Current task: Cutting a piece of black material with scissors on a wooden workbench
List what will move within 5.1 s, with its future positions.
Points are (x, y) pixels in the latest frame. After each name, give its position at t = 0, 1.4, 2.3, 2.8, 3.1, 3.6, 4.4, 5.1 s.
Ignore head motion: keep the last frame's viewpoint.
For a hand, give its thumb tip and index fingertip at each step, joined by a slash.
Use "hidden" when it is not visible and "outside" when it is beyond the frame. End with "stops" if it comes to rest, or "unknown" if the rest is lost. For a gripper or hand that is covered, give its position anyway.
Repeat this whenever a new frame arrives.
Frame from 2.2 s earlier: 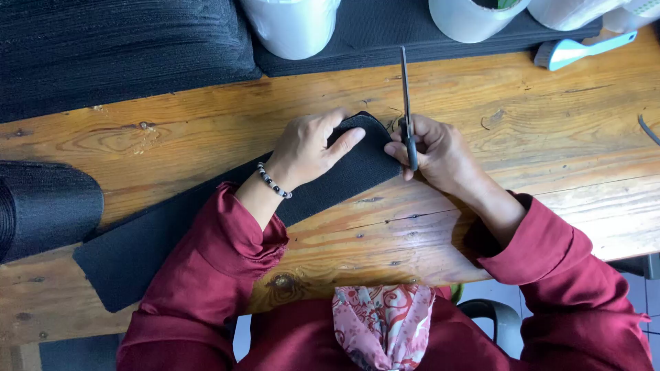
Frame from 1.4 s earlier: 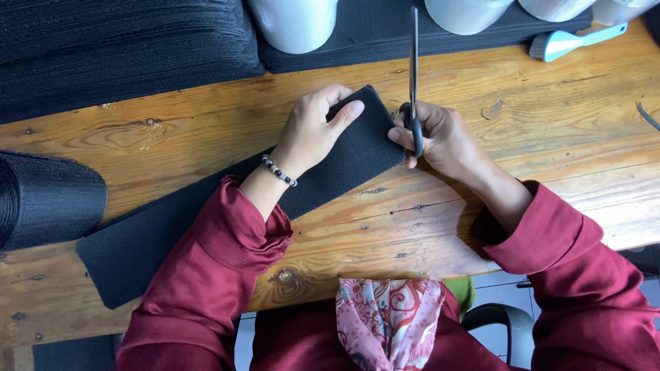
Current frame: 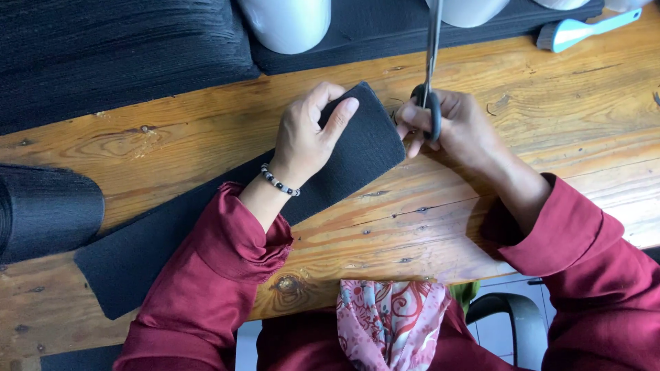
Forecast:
black-handled scissors: (429, 82) (425, 91) (415, 107) (421, 113) (433, 86) (415, 103) (420, 101) (415, 97)
left hand: (354, 98)/(346, 104) (342, 98)/(337, 94) (347, 103)/(343, 98) (347, 104)/(344, 100) (348, 106)/(345, 100) (353, 107)/(347, 100) (355, 102)/(346, 109) (360, 104)/(348, 110)
right hand: (400, 112)/(404, 116) (399, 129)/(397, 134) (396, 153)/(396, 149) (392, 156)/(398, 150) (404, 126)/(407, 132) (397, 147)/(399, 148) (398, 145)/(399, 142) (391, 138)/(395, 135)

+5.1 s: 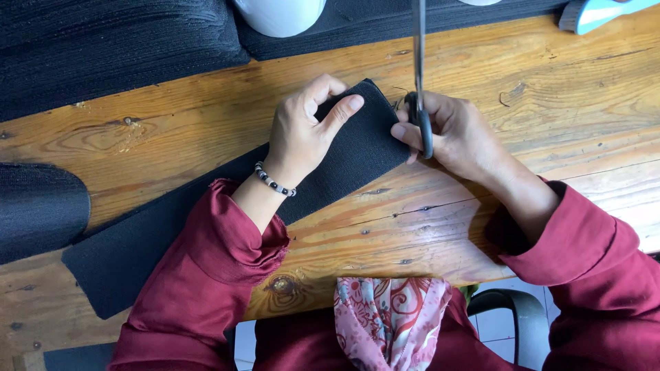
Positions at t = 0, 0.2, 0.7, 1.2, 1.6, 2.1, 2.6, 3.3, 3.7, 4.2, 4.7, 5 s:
black-handled scissors: (420, 88) (416, 84) (415, 81) (417, 81) (414, 82) (406, 84) (403, 87) (405, 83) (421, 74) (575, 30) (621, 47) (618, 47)
black fabric strip with embossed logo: (303, 199) (304, 200) (304, 201) (306, 201) (306, 201) (306, 201) (303, 203) (306, 208) (292, 201) (326, 130) (348, 117) (348, 116)
left hand: (358, 97)/(345, 103) (362, 98)/(347, 107) (358, 100)/(349, 107) (356, 101)/(343, 106) (358, 100)/(345, 106) (360, 102)/(349, 106) (361, 110)/(348, 104) (368, 120)/(359, 113) (343, 148)/(331, 117) (196, 179)/(174, 141) (161, 151)/(141, 154) (156, 149)/(130, 147)
right hand: (392, 133)/(397, 130) (389, 123)/(395, 122) (393, 122)/(398, 118) (394, 120)/(398, 119) (390, 123)/(396, 121) (386, 125)/(393, 121) (386, 127)/(393, 123) (382, 120)/(390, 117) (404, 106)/(423, 111) (528, 40)/(545, 34) (568, 51)/(586, 43) (566, 50)/(581, 33)

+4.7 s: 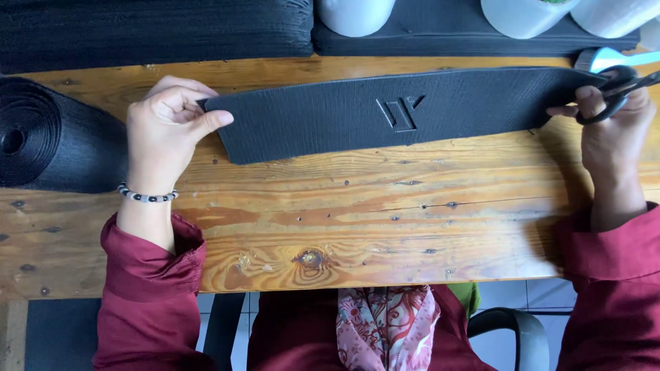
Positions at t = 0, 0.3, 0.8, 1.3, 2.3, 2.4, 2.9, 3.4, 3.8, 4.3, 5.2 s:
black-handled scissors: (627, 88) (625, 86) (609, 83) (591, 85) (583, 82) (587, 82) (585, 81) (585, 82) (587, 83) (579, 92) (457, 102)
black fabric strip with embossed logo: (397, 111) (397, 111) (374, 122) (368, 121) (375, 117) (376, 116) (376, 117) (378, 119) (377, 120) (366, 139) (338, 203)
left hand: (231, 113)/(214, 112) (224, 112)/(203, 106) (196, 109)/(180, 98) (193, 96)/(194, 96) (207, 118)/(175, 76) (207, 117)/(178, 80) (210, 122)/(196, 87) (207, 123)/(187, 112) (191, 99)/(186, 102) (187, 125)/(185, 123) (412, 143)/(410, 107)
right hand: (583, 86)/(598, 82) (582, 84)/(595, 73) (554, 99)/(571, 104) (540, 103)/(560, 112) (542, 98)/(562, 104) (546, 96)/(566, 102) (545, 94)/(563, 104) (544, 96)/(563, 106) (546, 97)/(564, 106) (537, 110)/(553, 113) (434, 134)/(460, 141)

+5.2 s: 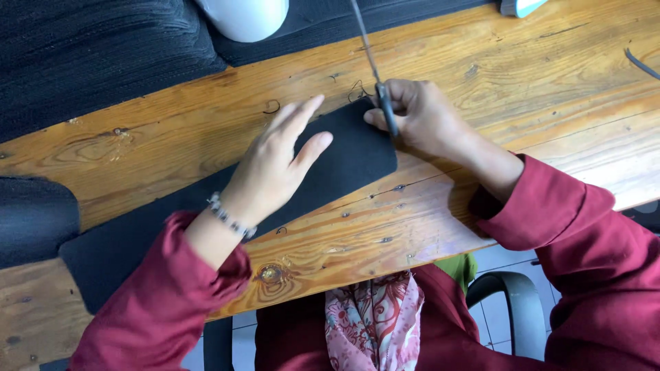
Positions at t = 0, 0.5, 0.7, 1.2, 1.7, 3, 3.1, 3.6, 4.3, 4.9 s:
black-handled scissors: (377, 78) (355, 81) (360, 93) (366, 92) (363, 110) stops
black fabric strip with embossed logo: (284, 209) (285, 193) (287, 190) (282, 188) stops
left hand: (325, 137)/(320, 98) (328, 106)/(316, 119) (326, 106)/(312, 116) (325, 105)/(310, 118) (319, 106)/(304, 120) stops
right hand: (365, 117)/(391, 118) (345, 123)/(356, 123) (356, 134)/(369, 135) (358, 134)/(366, 130) (375, 153)/(401, 132) stops

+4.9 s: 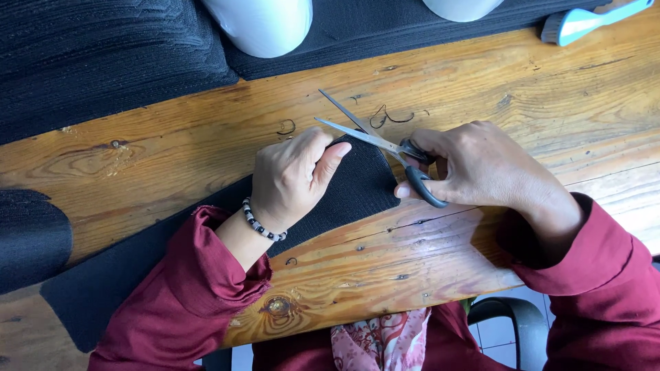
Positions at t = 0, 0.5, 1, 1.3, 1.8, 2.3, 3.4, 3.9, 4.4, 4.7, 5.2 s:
black-handled scissors: (388, 145) (388, 145) (387, 144) (387, 144) (388, 144) (388, 144) (405, 129) (398, 146) stops
left hand: (346, 146)/(326, 155) (344, 147)/(328, 154) (344, 146)/(325, 155) (344, 146)/(325, 155) (347, 150)/(328, 157) (349, 149)/(329, 156) (350, 152)/(332, 156) (348, 154)/(331, 156) (349, 154)/(337, 152) (351, 156)/(339, 154) (355, 155)/(338, 160)
right hand: (398, 189)/(428, 170) (399, 185)/(431, 169) (398, 188)/(428, 169) (398, 189)/(430, 169) (400, 190)/(431, 169) (400, 189)/(429, 167) (413, 169)/(446, 153) (417, 190)/(438, 166) (420, 194)/(445, 167) stops

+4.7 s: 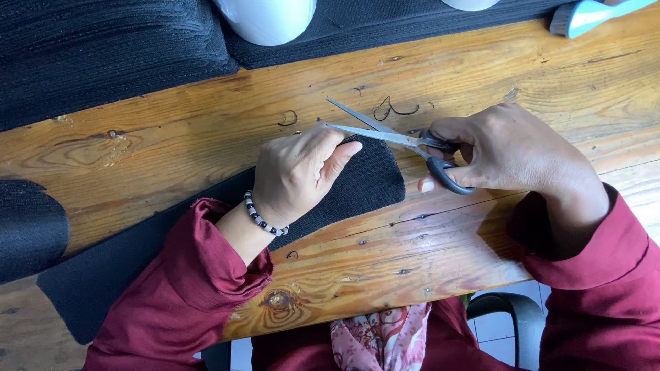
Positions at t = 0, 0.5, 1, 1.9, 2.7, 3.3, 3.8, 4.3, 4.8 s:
black-handled scissors: (404, 140) (405, 142) (406, 140) (409, 137) (423, 127) (414, 111) (390, 119) (369, 122) (366, 113)
black fabric strip with embossed logo: (296, 229) (297, 229) (297, 229) (297, 228) (295, 228) (291, 219) (276, 221) (249, 225) (249, 222)
left hand: (355, 148)/(343, 146) (359, 147)/(342, 152) (359, 150)/(338, 156) (359, 148)/(339, 152) (350, 144)/(333, 148) (332, 128)/(319, 130) (317, 109)/(305, 116) (319, 112)/(300, 113) (304, 117)/(281, 118)
right hand: (423, 188)/(448, 159) (426, 183)/(446, 157) (428, 179)/(450, 156) (426, 169)/(463, 150) (438, 182)/(462, 155) (406, 153)/(413, 152) (380, 159)/(386, 158) (375, 155)/(392, 153) (366, 146)/(380, 148)

